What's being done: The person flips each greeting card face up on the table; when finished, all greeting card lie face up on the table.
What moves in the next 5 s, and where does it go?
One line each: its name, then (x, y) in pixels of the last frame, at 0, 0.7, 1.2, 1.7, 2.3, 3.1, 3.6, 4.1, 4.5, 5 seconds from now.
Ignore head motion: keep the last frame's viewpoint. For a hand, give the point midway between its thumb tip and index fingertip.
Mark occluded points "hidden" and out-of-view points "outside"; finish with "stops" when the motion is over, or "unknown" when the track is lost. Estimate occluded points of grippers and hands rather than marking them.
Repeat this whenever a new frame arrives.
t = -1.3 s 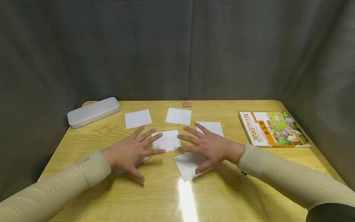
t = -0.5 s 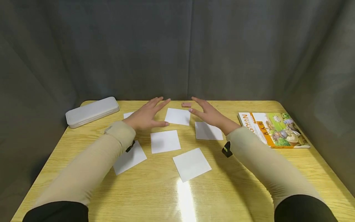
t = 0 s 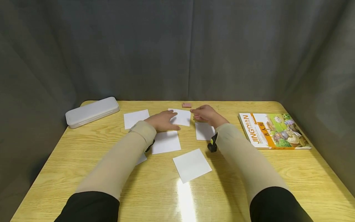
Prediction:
greeting card with pink carnations: (179, 117) (178, 115) (178, 109) (180, 105) (178, 108) (176, 126) (174, 104) (179, 114) (178, 117) (178, 117)
left hand: (179, 120) (178, 123) (170, 112) (169, 105) (167, 109) (174, 112) (164, 105) (171, 115) (178, 123) (178, 123)
right hand: (191, 112) (189, 111) (189, 108) (192, 107) (191, 109) (184, 113) (187, 110) (191, 111) (190, 113) (198, 113)

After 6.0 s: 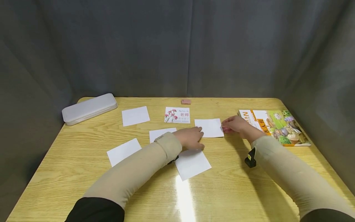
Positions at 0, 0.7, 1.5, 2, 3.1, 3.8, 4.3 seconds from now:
greeting card with four large red characters: (209, 128) (212, 122) (204, 118) (201, 118) (195, 107) (204, 122) (206, 126)
left hand: (203, 138) (193, 128) (193, 118) (189, 117) (182, 109) (194, 121) (203, 138)
right hand: (220, 125) (220, 115) (215, 115) (212, 117) (207, 111) (215, 116) (215, 120)

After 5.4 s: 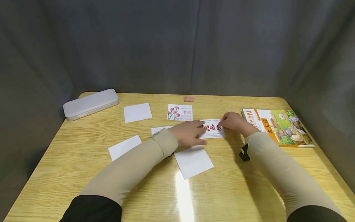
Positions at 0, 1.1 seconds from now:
left hand: (205, 134) (143, 121)
right hand: (219, 123) (164, 105)

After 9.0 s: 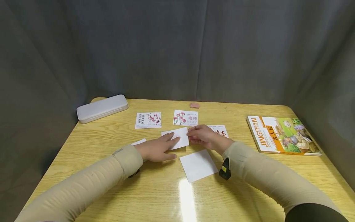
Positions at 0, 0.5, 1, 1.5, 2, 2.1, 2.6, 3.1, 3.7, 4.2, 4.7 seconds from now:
greeting card with long red calligraphy: (176, 138) (178, 128) (178, 125) (177, 125) (175, 138) (174, 141) (177, 134) (174, 118) (177, 137) stops
left hand: (179, 144) (166, 124) (166, 121) (164, 123) (169, 124) (172, 126) (169, 125) (165, 124) (176, 134) (179, 143) (178, 142)
right hand: (187, 132) (191, 125) (192, 126) (192, 127) (187, 129) (186, 130) (187, 124) (189, 124) (189, 132) (190, 130) (189, 127)

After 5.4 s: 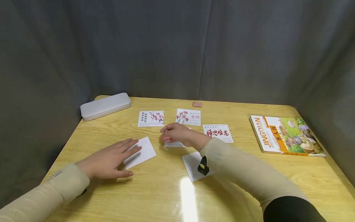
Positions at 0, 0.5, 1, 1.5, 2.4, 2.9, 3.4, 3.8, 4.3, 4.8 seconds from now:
greeting card with long red calligraphy: (140, 152) (138, 152) (138, 152) (138, 152) (151, 130) (152, 131) (152, 134) (152, 137) (152, 146) (152, 147)
left hand: (142, 157) (137, 166) (138, 164) (139, 161) (139, 131) (140, 130) (139, 131) (144, 128) (154, 129) (150, 129)
right hand: (162, 133) (154, 136) (151, 139) (152, 140) (166, 126) (168, 127) (168, 130) (167, 131) (165, 133) (163, 130)

